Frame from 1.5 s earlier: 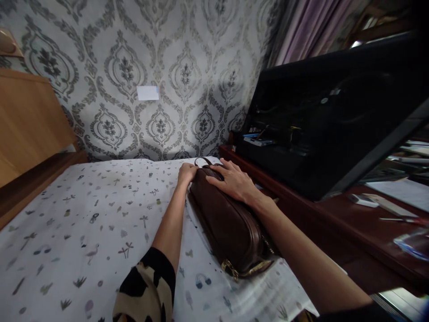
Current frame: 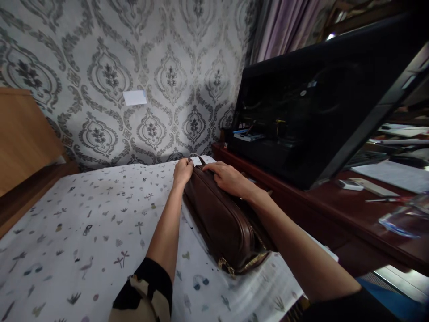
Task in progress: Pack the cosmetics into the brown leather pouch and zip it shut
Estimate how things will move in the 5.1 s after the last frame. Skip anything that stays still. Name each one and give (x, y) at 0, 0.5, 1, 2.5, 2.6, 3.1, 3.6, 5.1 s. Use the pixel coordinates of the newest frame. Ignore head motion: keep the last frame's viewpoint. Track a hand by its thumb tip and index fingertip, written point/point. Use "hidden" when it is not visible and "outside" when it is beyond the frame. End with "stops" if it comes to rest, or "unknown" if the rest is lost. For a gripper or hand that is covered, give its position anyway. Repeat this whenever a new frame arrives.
brown leather pouch: (223, 219) (224, 219) (223, 219) (222, 217) (222, 218) (223, 218) (224, 218) (231, 214)
left hand: (191, 162)/(191, 167) (192, 163)/(192, 168) (192, 162)/(192, 168) (210, 160)/(205, 161) (211, 160)/(206, 161) (210, 156)/(205, 156) (212, 152)/(208, 155) (202, 162)/(204, 164)
right hand: (216, 174)/(201, 170) (207, 178)/(198, 170) (210, 179)/(197, 171) (221, 188)/(218, 174) (221, 188)/(218, 174) (224, 190)/(219, 175) (228, 199)/(229, 176) (238, 213)/(248, 193)

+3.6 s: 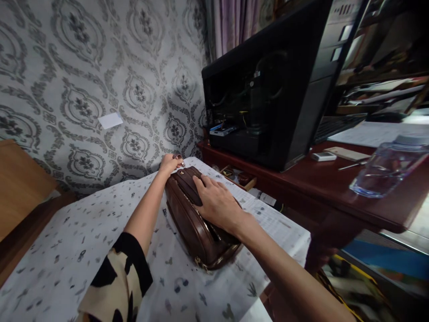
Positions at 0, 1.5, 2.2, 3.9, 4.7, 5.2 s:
left hand: (185, 158)/(183, 161) (173, 170)/(176, 171) (168, 167)/(171, 168) (184, 158)/(182, 163) (169, 169)/(167, 175) (173, 168)/(172, 171)
right hand: (192, 202)/(194, 179) (195, 213)/(206, 193) (197, 211)/(205, 194) (199, 211)/(204, 197) (198, 210)/(201, 194) (198, 211)/(199, 196)

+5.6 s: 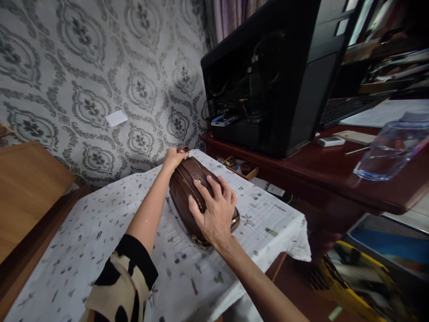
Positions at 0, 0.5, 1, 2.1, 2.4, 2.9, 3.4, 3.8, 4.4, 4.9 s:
left hand: (188, 154)/(184, 157) (189, 153)/(185, 156) (192, 161)/(188, 160) (170, 161)/(168, 168) (174, 161)/(172, 167) (191, 164)/(190, 161) (186, 154)/(189, 154) (180, 150)/(186, 152) (174, 165)/(174, 167) (171, 160)/(167, 170)
right hand: (192, 194)/(194, 182) (192, 194)/(194, 183) (199, 196)/(202, 181) (199, 196)/(202, 182) (199, 196)/(201, 182) (198, 197)/(198, 183) (197, 197)/(196, 183) (197, 196)/(197, 182) (199, 198)/(209, 178) (197, 199)/(207, 179)

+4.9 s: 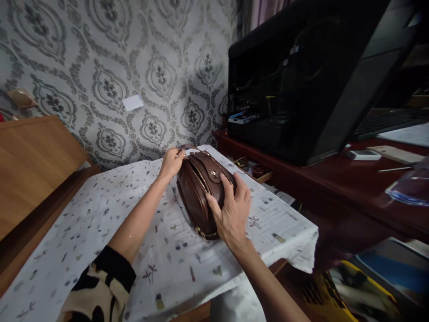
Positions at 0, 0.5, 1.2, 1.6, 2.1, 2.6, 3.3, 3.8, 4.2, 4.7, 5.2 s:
left hand: (184, 150)/(179, 160) (186, 148)/(181, 157) (195, 151)/(194, 152) (209, 145)/(204, 151) (208, 143)/(203, 150) (208, 143)/(205, 148) (207, 143)/(205, 149) (206, 147)/(203, 151) (192, 156)/(186, 159) (189, 152)/(188, 160) (196, 154)/(195, 158)
right hand: (207, 193)/(220, 174) (211, 191)/(219, 175) (212, 193)/(223, 174) (213, 193)/(219, 181) (212, 193)/(214, 184) (208, 190)/(216, 178) (207, 188)/(215, 173) (207, 189)/(216, 173) (204, 195)/(208, 180) (209, 194)/(207, 181) (222, 196)/(228, 178)

